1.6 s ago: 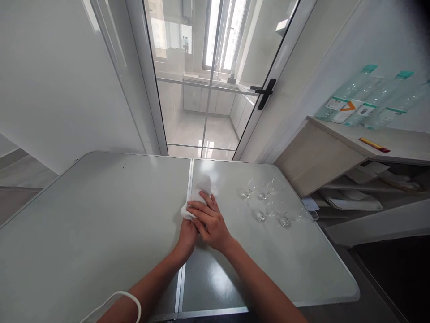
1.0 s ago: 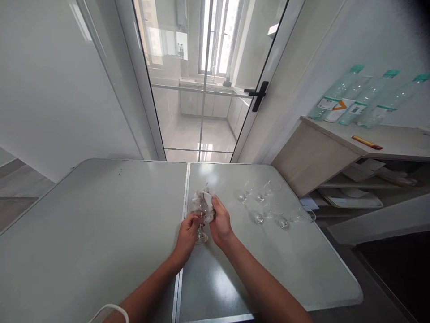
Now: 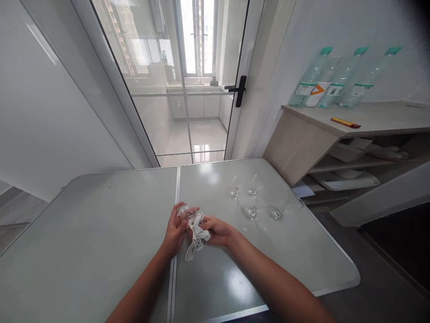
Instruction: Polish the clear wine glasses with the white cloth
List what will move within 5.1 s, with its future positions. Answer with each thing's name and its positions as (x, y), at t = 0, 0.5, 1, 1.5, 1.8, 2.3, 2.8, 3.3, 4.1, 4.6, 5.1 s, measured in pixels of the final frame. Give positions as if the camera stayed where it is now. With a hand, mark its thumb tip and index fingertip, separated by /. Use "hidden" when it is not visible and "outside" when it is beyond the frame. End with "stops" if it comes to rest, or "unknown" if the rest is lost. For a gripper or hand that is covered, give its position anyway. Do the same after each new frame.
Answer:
white cloth: (197, 235) (202, 220) (201, 220) (198, 225) (198, 214) (201, 212) (204, 208) (204, 208) (206, 212) (194, 238) (200, 232)
clear wine glass: (186, 216) (195, 208) (191, 212) (190, 214) (187, 210) (190, 209) (190, 210) (190, 209) (193, 207) (193, 213) (203, 210)
left hand: (185, 222)/(185, 203) (190, 203)/(197, 200) (186, 208)/(191, 199) (182, 208)/(190, 201) (183, 206)/(185, 196) (194, 216)/(188, 197) (195, 223)/(192, 200) (193, 220)/(191, 198) (187, 214)/(185, 196) (194, 217)/(189, 197) (202, 219)/(198, 193)
right hand: (195, 230)/(194, 230) (198, 214)/(199, 219) (197, 216)/(200, 221) (195, 216)/(197, 223) (199, 213)/(199, 215) (201, 208)/(200, 206) (202, 207)/(203, 204) (202, 208)/(203, 204) (210, 219)/(201, 211) (200, 242)/(189, 221) (206, 236)/(202, 219)

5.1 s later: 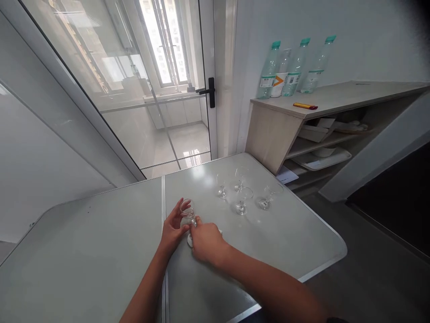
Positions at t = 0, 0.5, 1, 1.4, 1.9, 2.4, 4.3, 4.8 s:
white cloth: (190, 240) (187, 230) (202, 287) (200, 287) (201, 286) (201, 283) hidden hidden
clear wine glass: (190, 215) (210, 208) (210, 208) (210, 208) (210, 208) (209, 203) (112, 236) (112, 236)
left hand: (187, 225)/(181, 199) (182, 224)/(175, 239) (192, 248)/(181, 249) (192, 247)/(181, 248) (195, 222)/(201, 221) (220, 208)/(214, 189) (235, 206)/(249, 191) (235, 198)/(235, 196)
right hand: (197, 242)/(191, 225) (198, 239)/(195, 237) (196, 296)/(195, 294) (197, 294)/(195, 291) (191, 295)/(191, 283) (177, 295)/(181, 294) unknown

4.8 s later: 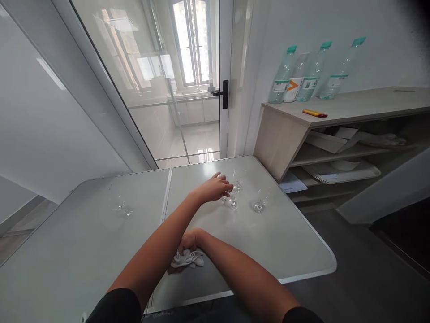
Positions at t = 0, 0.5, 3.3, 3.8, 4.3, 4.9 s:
clear wine glass: hidden (175, 199) (123, 230) stops
clear wine glass: (236, 183) (236, 183) hidden hidden (208, 191) hidden
clear wine glass: (231, 198) (187, 197) (100, 241) stops
clear wine glass: (259, 202) (259, 202) (257, 199) (257, 202) (221, 183) (151, 190)
left hand: (227, 195)/(228, 194) (177, 202)/(177, 201) (249, 189)/(257, 188) (252, 191)/(255, 195) (200, 180)/(208, 183) (143, 194)/(146, 192)

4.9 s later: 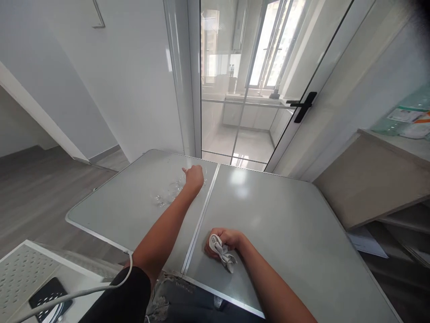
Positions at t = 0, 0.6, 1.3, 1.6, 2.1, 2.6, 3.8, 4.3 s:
white cloth: (222, 251) (221, 252) (227, 215) (232, 221) (232, 207) (244, 200) (245, 201) (247, 204)
clear wine glass: (204, 175) (205, 174) (218, 195) (237, 197) (223, 189) (233, 198) (240, 202) (239, 208)
left hand: (200, 177)/(201, 175) (198, 176)/(200, 168) (209, 190)/(216, 188) (233, 195)/(234, 188) (219, 188)/(221, 180) (231, 205)/(232, 193) (230, 207)/(234, 200) (231, 213)/(235, 209)
right hand: (217, 250)/(218, 253) (216, 252)/(217, 253) (221, 212)/(221, 204) (225, 204)/(227, 210) (248, 192)/(235, 196) (251, 203)/(251, 194) (241, 205)/(245, 193) (251, 203)/(246, 192)

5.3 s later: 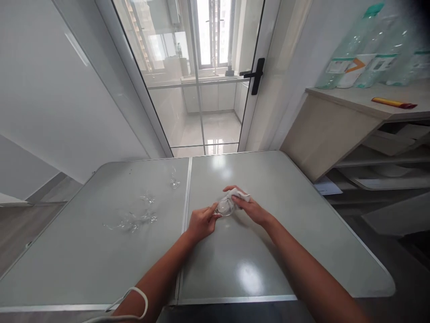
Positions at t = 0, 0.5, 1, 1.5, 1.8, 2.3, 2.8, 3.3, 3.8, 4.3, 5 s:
white cloth: (232, 201) (238, 202) (228, 193) (225, 203) (227, 196) (225, 204) (226, 200) (226, 198) (226, 207) (224, 203) (216, 208)
clear wine glass: (224, 207) (225, 211) (217, 200) (224, 214) (210, 195) (219, 209) (217, 205) (214, 204) hidden hidden hidden
left hand: (220, 216)/(222, 205) (223, 219)/(223, 210) (214, 209)/(213, 219) (217, 220)/(216, 222) (209, 205)/(209, 215) (214, 214)/(215, 216) (212, 208)/(213, 215) (213, 208)/(213, 212) (215, 217)/(218, 223) (219, 214)/(219, 223) (216, 216)/(214, 223)
right hand: (235, 196)/(228, 192) (239, 193)/(233, 193) (237, 191)/(217, 189) (222, 203)/(222, 207) (226, 204)/(211, 199) (227, 201)/(220, 194) (224, 210)/(215, 195) (230, 197)/(221, 195) (222, 205)/(222, 204) (219, 209)/(222, 188) (217, 210)/(213, 200)

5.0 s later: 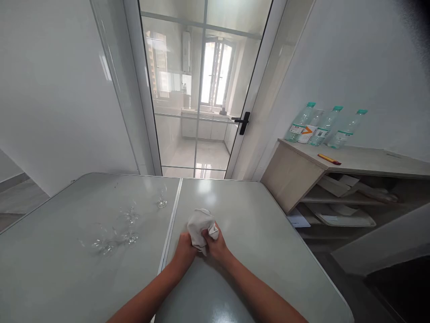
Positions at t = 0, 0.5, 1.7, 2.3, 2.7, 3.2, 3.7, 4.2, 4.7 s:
white cloth: (202, 228) (212, 223) hidden (213, 226) (208, 233) (213, 227) (205, 228) (216, 218) (207, 237)
clear wine glass: hidden (203, 226) (201, 227) (198, 229) (200, 231) (207, 240) (198, 229) (198, 225) (186, 220)
left hand: (201, 238)/(198, 245) (195, 223)/(196, 220) (197, 232)/(199, 216) (205, 238)/(198, 217) (205, 241)/(201, 219) (209, 246)/(212, 229) (203, 239)/(199, 219) (203, 232)/(195, 214) (193, 220)/(184, 210)
right hand: (204, 229)/(200, 220) (211, 219)/(209, 222) unknown

